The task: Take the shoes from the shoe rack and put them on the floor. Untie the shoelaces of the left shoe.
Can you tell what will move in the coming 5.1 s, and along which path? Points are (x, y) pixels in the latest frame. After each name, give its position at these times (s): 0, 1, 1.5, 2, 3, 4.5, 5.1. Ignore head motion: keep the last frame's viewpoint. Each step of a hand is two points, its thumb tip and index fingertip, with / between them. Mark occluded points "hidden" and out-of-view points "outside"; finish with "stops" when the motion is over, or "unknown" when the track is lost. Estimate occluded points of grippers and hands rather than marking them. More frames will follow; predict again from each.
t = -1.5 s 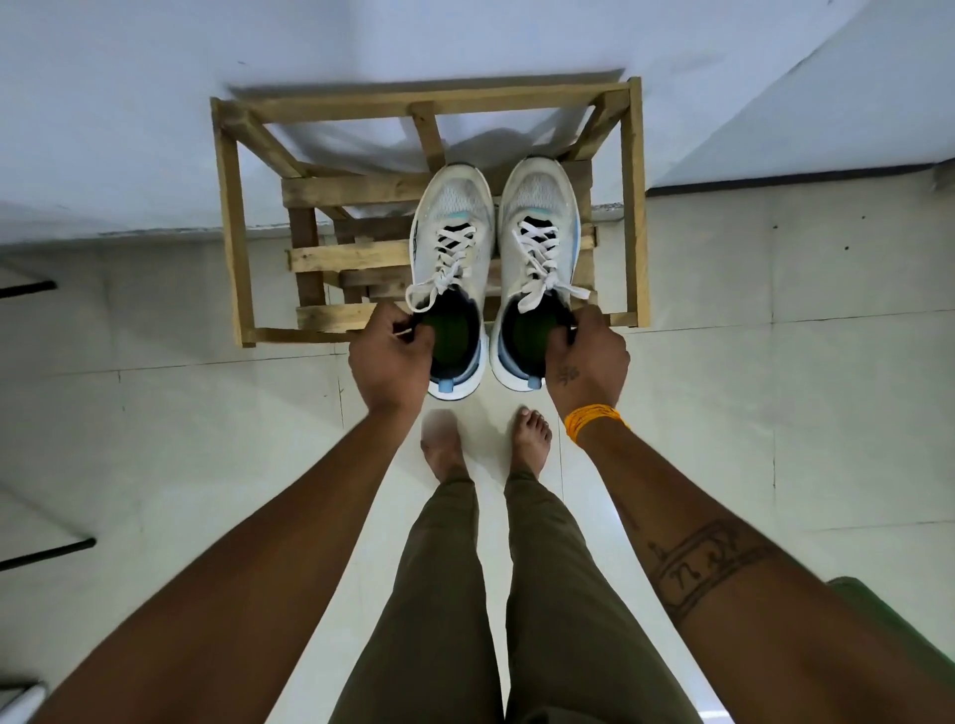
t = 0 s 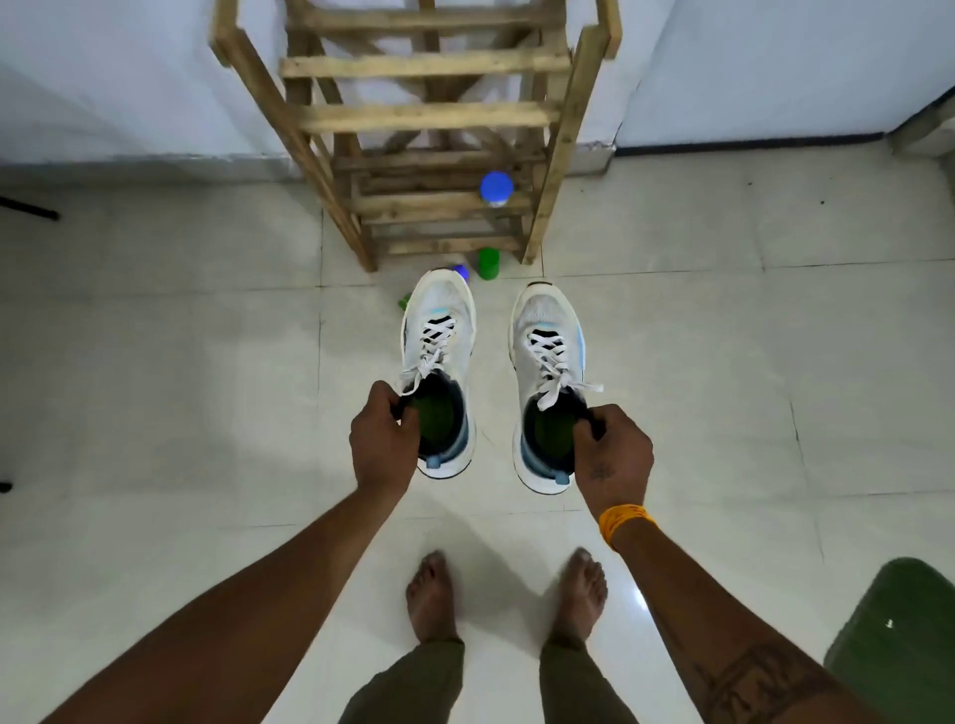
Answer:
white sneaker with blue heel: (439, 373) (462, 402) (458, 410) (449, 418) (451, 412) stops
white sneaker with blue heel: (548, 385) (534, 392) stops
left hand: (400, 413)/(394, 417) (453, 416)/(443, 418) (436, 394)/(443, 396) (440, 399)/(439, 402) (402, 386)/(402, 385) (444, 397)/(440, 387) (404, 385)/(412, 395)
right hand: (590, 427)/(588, 427) (520, 410)/(519, 402) (462, 390)/(454, 378) (460, 396)/(457, 397) (492, 381)/(493, 373) (459, 394)/(460, 396) (489, 376)/(487, 383)

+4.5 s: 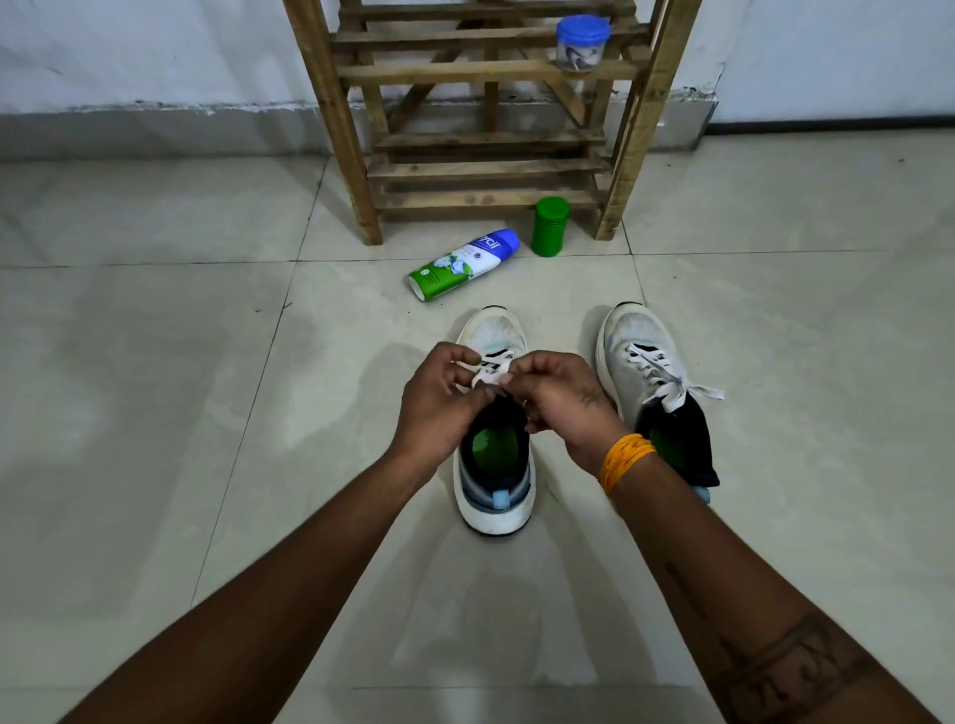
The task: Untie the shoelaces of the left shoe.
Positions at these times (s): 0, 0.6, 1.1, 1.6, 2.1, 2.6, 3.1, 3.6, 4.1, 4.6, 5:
left hand: (480, 385)/(472, 363) (400, 365)/(415, 388) (401, 401)/(446, 424) (473, 400)/(466, 414) (469, 413)/(450, 431) (485, 391)/(487, 393) (489, 397)/(494, 394) (488, 395)/(494, 385) (435, 375)/(439, 380) (481, 392)/(475, 393) (498, 399)/(499, 384)
right hand: (510, 377)/(514, 375) (567, 356)/(563, 367) (511, 389)/(543, 419) (528, 398)/(535, 408) (523, 412)/(531, 426) (525, 410)/(532, 425) (519, 409)/(526, 424) (522, 406)/(530, 422) (533, 405)/(539, 421) (528, 404)/(534, 419) (529, 393)/(530, 413)

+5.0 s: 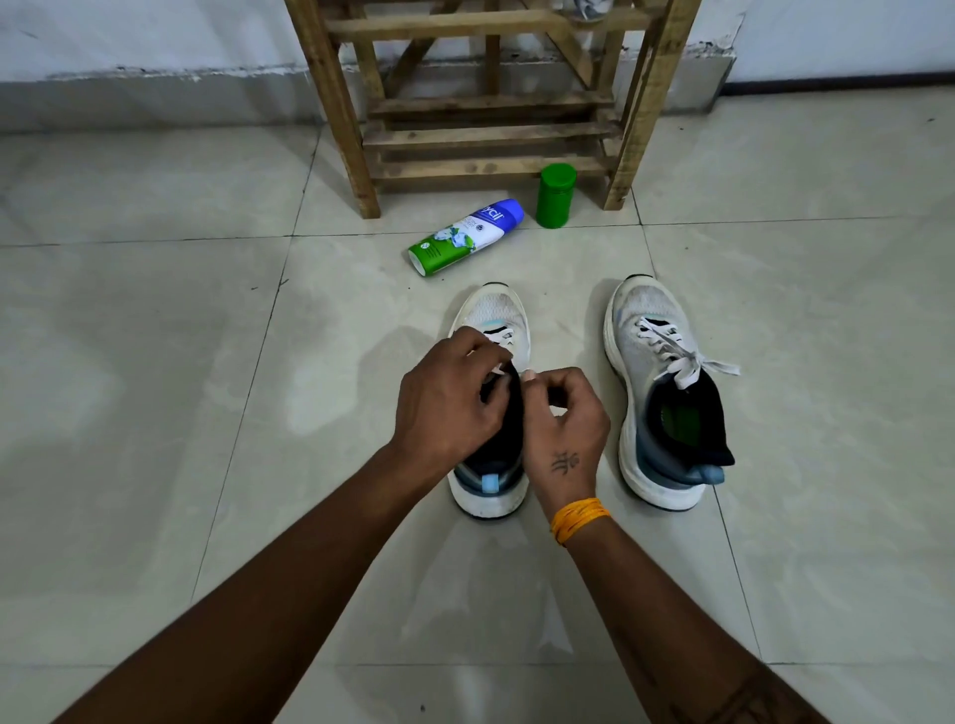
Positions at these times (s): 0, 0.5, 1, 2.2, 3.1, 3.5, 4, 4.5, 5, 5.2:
white sneaker with blue heel: (491, 400) (491, 400) (489, 399) (489, 402) (491, 412) (494, 412) (495, 413) (503, 413) (502, 419) (503, 425)
left hand: (501, 377)/(503, 362) (506, 376)/(508, 373) (495, 374)/(495, 376) (475, 391)/(458, 383) (465, 400)/(453, 412) (471, 397)/(457, 411) (469, 398)/(453, 412) (475, 404)/(463, 412) (469, 406)/(457, 419) (467, 408)/(455, 420)
right hand: (534, 371)/(535, 392) (524, 362)/(522, 381) (516, 381)/(520, 392) (502, 389)/(499, 372) (499, 382)/(489, 378) (504, 381)/(492, 361) (483, 398)/(486, 390) (512, 378)/(517, 352) (507, 388)/(520, 397) (527, 380)/(535, 381)

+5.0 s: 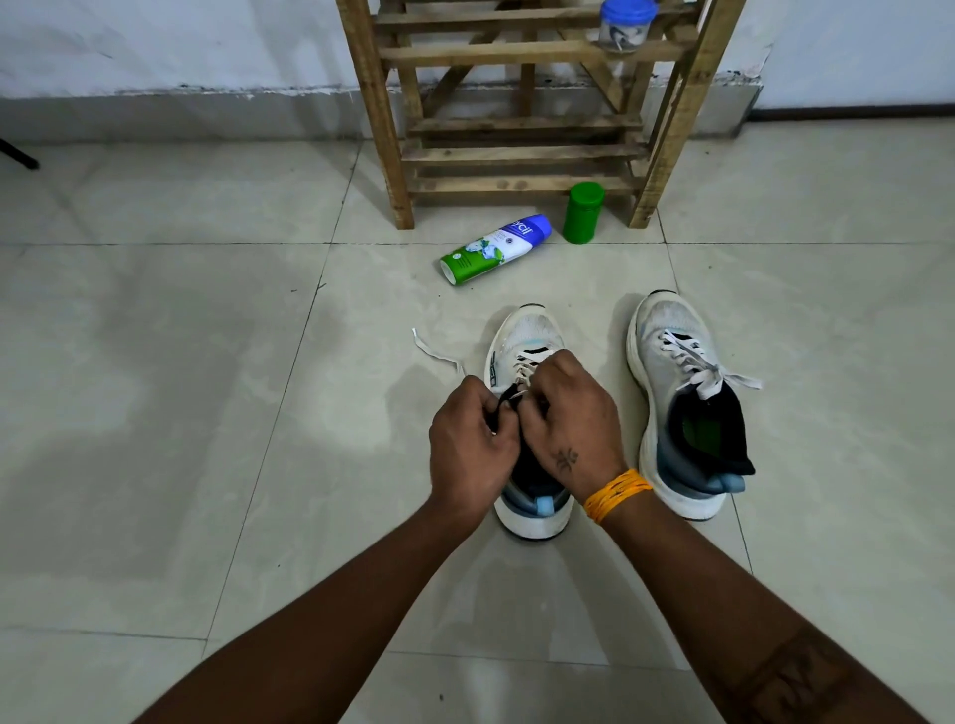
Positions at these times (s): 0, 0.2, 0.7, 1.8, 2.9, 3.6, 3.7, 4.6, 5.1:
white sneaker with blue heel: (528, 421) (529, 427) (526, 420) (524, 419) (515, 416) (520, 410) (519, 411) (516, 412) (509, 413)
left hand: (497, 407)/(486, 418) (495, 409)/(484, 419) (495, 408)/(483, 418) (504, 409)/(503, 412) (490, 407)/(501, 396) (481, 390)/(486, 384) (489, 387)/(493, 387) (499, 391)/(500, 392) (495, 402)/(498, 406)
right hand: (535, 391)/(547, 400) (554, 384)/(562, 386) (549, 380)/(558, 385) (526, 395)/(526, 403) (513, 396)/(512, 403) (508, 388)/(507, 391) (509, 386)/(506, 389) (519, 390)/(523, 401) (522, 389)/(519, 392)

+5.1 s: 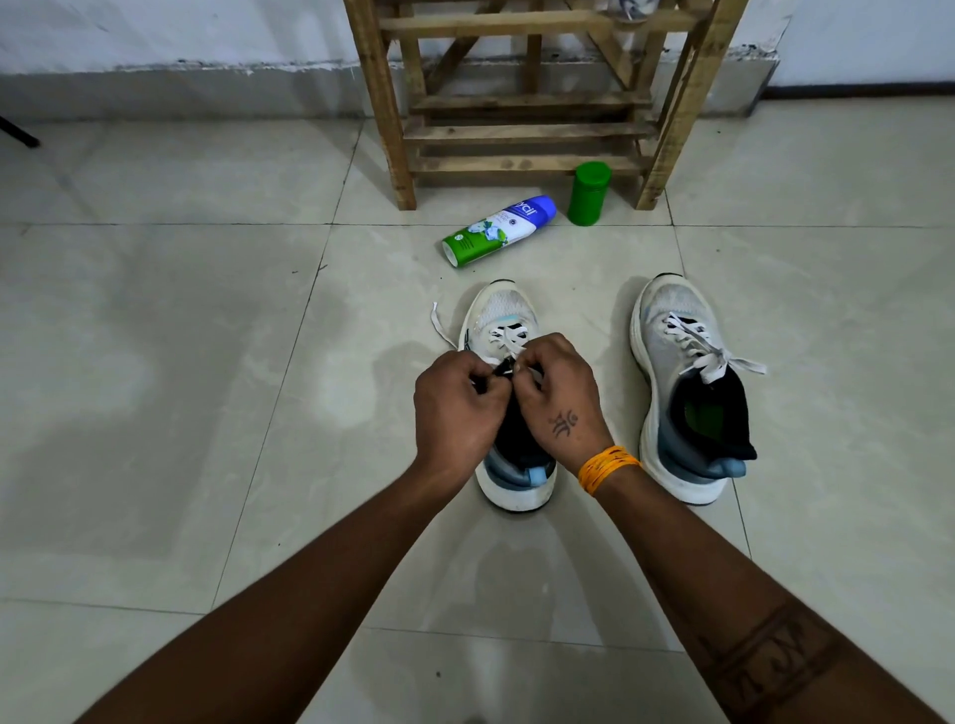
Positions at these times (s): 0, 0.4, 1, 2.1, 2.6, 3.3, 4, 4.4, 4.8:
left hand: (494, 384)/(498, 388) (492, 384)/(485, 372) (499, 374)/(506, 363) (495, 354)/(491, 360) (495, 346)/(497, 351) (475, 339)/(482, 343) (511, 363)/(514, 352) (462, 342)/(471, 336) (510, 367)/(511, 364)
right hand: (522, 372)/(520, 375) (577, 338)/(587, 317) (540, 366)/(553, 378) (551, 373)/(559, 377) (539, 372)/(546, 375) stops

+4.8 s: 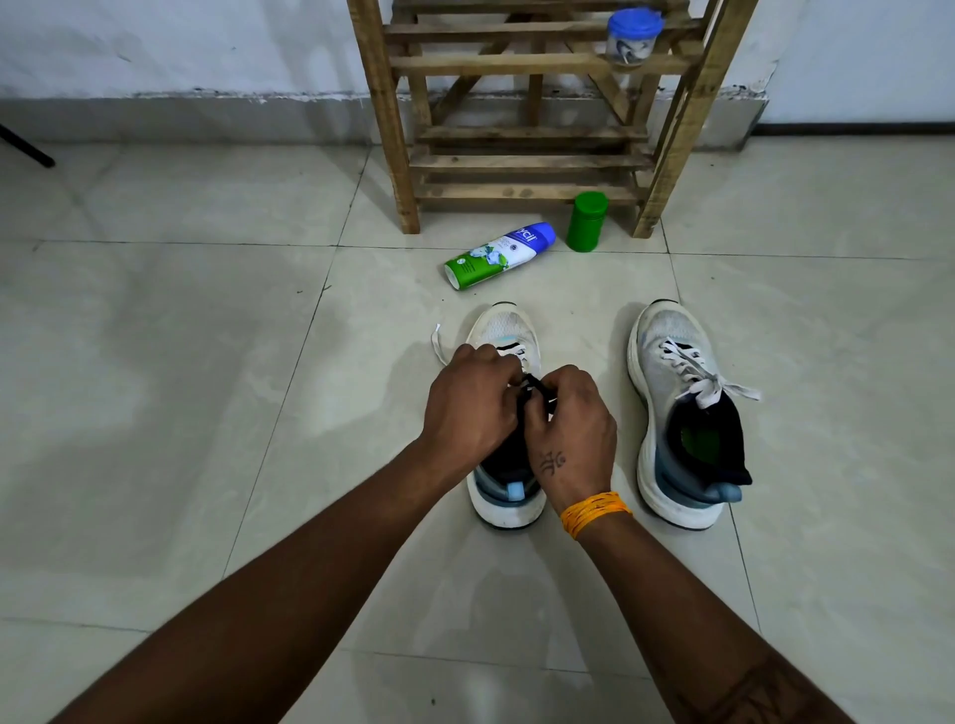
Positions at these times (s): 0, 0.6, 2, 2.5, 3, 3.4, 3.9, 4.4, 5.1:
left hand: (509, 389)/(511, 386) (516, 376)/(515, 376) (516, 379)/(525, 381) (524, 393)/(531, 388) (520, 397)/(522, 402) (518, 390)/(526, 392) (523, 388)/(528, 391) (523, 388)/(519, 393) (487, 392)/(482, 395)
right hand: (539, 393)/(547, 396) (543, 390)/(549, 395) (547, 381)/(549, 378) (544, 377)/(541, 383) (540, 382)/(532, 385) (543, 387)/(536, 391) (537, 383)/(533, 388) (532, 390)/(529, 387) (515, 389)/(512, 383)

